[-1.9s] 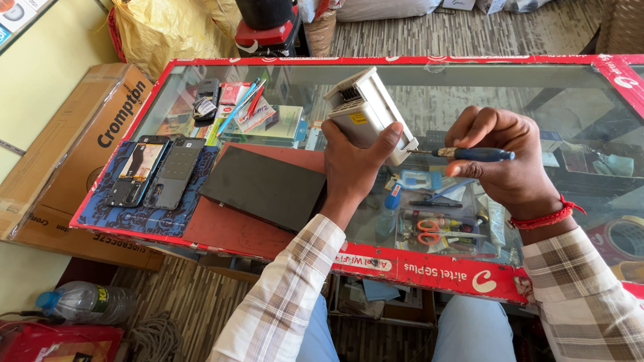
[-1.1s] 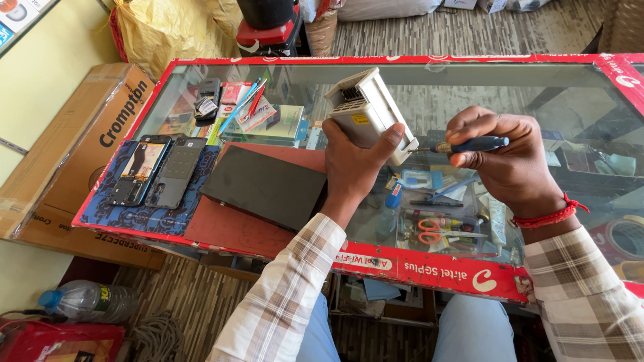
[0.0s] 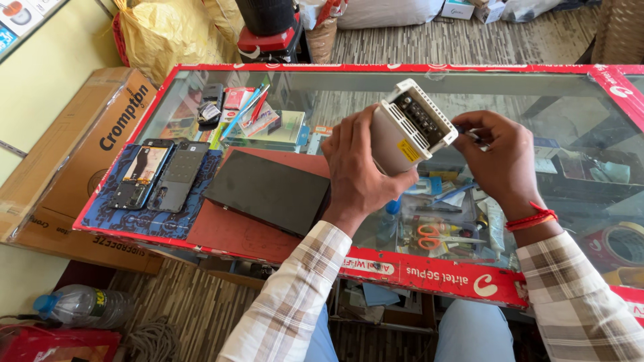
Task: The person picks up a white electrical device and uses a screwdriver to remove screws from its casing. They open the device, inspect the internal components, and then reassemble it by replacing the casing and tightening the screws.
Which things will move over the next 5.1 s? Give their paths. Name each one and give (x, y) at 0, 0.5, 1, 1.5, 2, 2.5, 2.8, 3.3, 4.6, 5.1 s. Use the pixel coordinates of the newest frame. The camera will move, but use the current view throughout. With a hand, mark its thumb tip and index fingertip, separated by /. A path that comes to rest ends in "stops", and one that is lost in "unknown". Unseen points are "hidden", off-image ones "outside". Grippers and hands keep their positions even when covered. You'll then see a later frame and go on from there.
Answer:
white electrical device: (411, 127) (423, 142) (437, 147) (433, 147) (431, 151) (431, 147) (430, 150) (434, 137) (443, 149) (433, 151)
blue-handled screwdriver: (477, 139) (463, 117) (496, 129) (506, 146) (505, 145) (500, 123) (489, 131) hidden (493, 127) (479, 131)
left hand: (411, 167)/(376, 105) (417, 184)/(394, 109) (415, 161)/(448, 135) (409, 153)/(423, 142) (410, 172)/(423, 136) (416, 173)/(410, 125) (429, 167)/(391, 123) (439, 177)/(384, 123) (407, 156)/(405, 150) (398, 160)/(398, 154)
right hand: (456, 137)/(456, 122) (466, 127)/(469, 118) (489, 140)/(462, 126) (477, 173)/(463, 141) (473, 169)/(461, 140) (501, 123)/(463, 127) (485, 139)/(458, 123) (429, 178)/(443, 128) (468, 141)/(455, 129) (455, 139)/(444, 133)

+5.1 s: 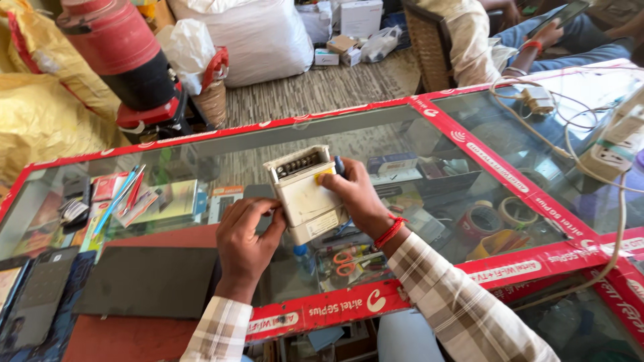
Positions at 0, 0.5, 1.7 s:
white electrical device: (307, 194) (294, 198) (283, 196)
blue-handled screwdriver: (339, 167) (330, 170) (349, 156)
left hand: (278, 211)/(274, 206) (274, 215)/(266, 209) (282, 207)/(270, 193)
right hand: (321, 179)/(314, 175) (311, 178)/(308, 177) (330, 154)/(329, 162)

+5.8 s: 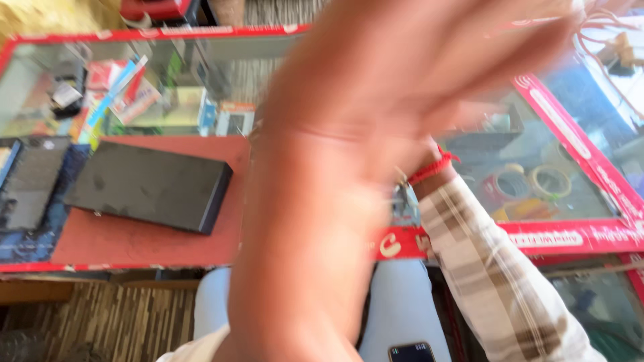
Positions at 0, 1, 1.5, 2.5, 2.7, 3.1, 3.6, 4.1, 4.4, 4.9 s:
blue-handled screwdriver: hidden (403, 83) (391, 60) (346, 74) (347, 73) (343, 79) (343, 76) (331, 70) stops
right hand: (369, 68)/(364, 79) (428, 52)/(388, 79) (367, 53)/(370, 54) (320, 83)/(338, 72) (322, 84)/(338, 71) (319, 91)/(334, 79) (318, 87)/(335, 75) (316, 88)/(338, 29) (326, 85)/(341, 19) (322, 87)/(340, 29)

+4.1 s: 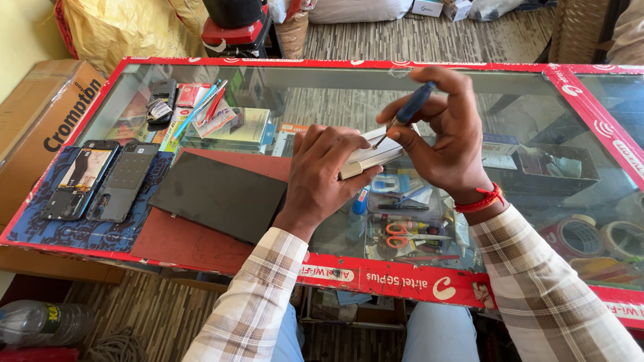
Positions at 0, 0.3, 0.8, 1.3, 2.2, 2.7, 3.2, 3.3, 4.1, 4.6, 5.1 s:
blue-handled screwdriver: (404, 115) (404, 113) (401, 114) (439, 77) (449, 77) (446, 78) (442, 80) (442, 80) (444, 83) (444, 81) (448, 80)
right hand: (386, 129)/(417, 79) (397, 127)/(422, 71) (392, 129)/(420, 81) (426, 91)/(483, 35) (438, 80)/(488, 41) (435, 83)/(482, 42) (432, 84)/(478, 44) (433, 84)/(477, 44) (438, 89)/(475, 43) (437, 88)/(474, 43) (438, 92)/(481, 46)

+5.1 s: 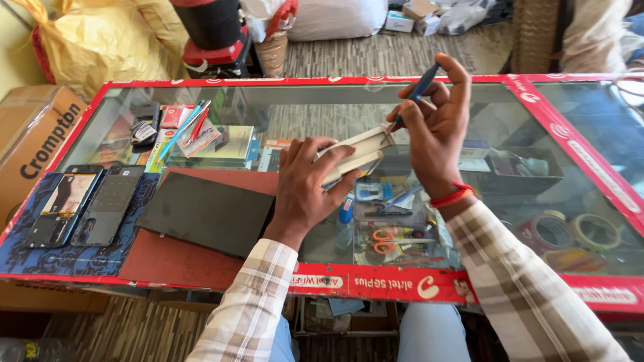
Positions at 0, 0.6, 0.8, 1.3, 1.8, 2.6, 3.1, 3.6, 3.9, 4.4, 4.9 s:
white electrical device: (352, 156) (359, 164) (360, 163) (353, 162) (346, 166) (346, 166) (349, 166) stops
blue-handled screwdriver: (417, 94) (466, 188) outside hidden hidden hidden hidden hidden hidden hidden hidden
left hand: (358, 174)/(351, 152) (367, 182)/(354, 161) (366, 181)/(353, 162) (362, 178)/(350, 160) (363, 178)/(350, 159) (362, 177)/(348, 158) (366, 175)/(353, 156) (385, 168)/(367, 150) (381, 177)/(364, 153) (372, 233)/(357, 213) (382, 318)/(376, 303)
right hand: (408, 104)/(442, 63) (468, 221)/(471, 168) outside/(449, 347) (469, 299)/(464, 286) (472, 289)/(468, 283) (460, 284)/(455, 264) (457, 272)/(454, 253) (464, 291)/(465, 274) (463, 280)/(468, 263) (453, 301)/(457, 279) (422, 320)/(409, 315)

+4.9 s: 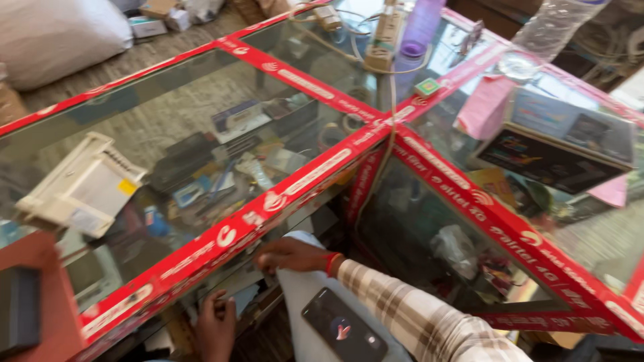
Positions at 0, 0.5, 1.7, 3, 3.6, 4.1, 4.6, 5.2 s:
left hand: (234, 283)/(225, 276) (258, 288)/(234, 267) (240, 268)/(232, 269) (239, 285)/(196, 273) (219, 293)/(221, 311) (165, 317)/(187, 318) (160, 309)/(183, 312) (175, 304)/(171, 302)
right hand: (256, 259)/(252, 263) (259, 257)/(252, 258) (259, 260)/(254, 257) (236, 264)/(237, 254) (237, 278)/(242, 268) (230, 271)/(239, 274) (227, 273)/(240, 275) (224, 275)/(237, 273)

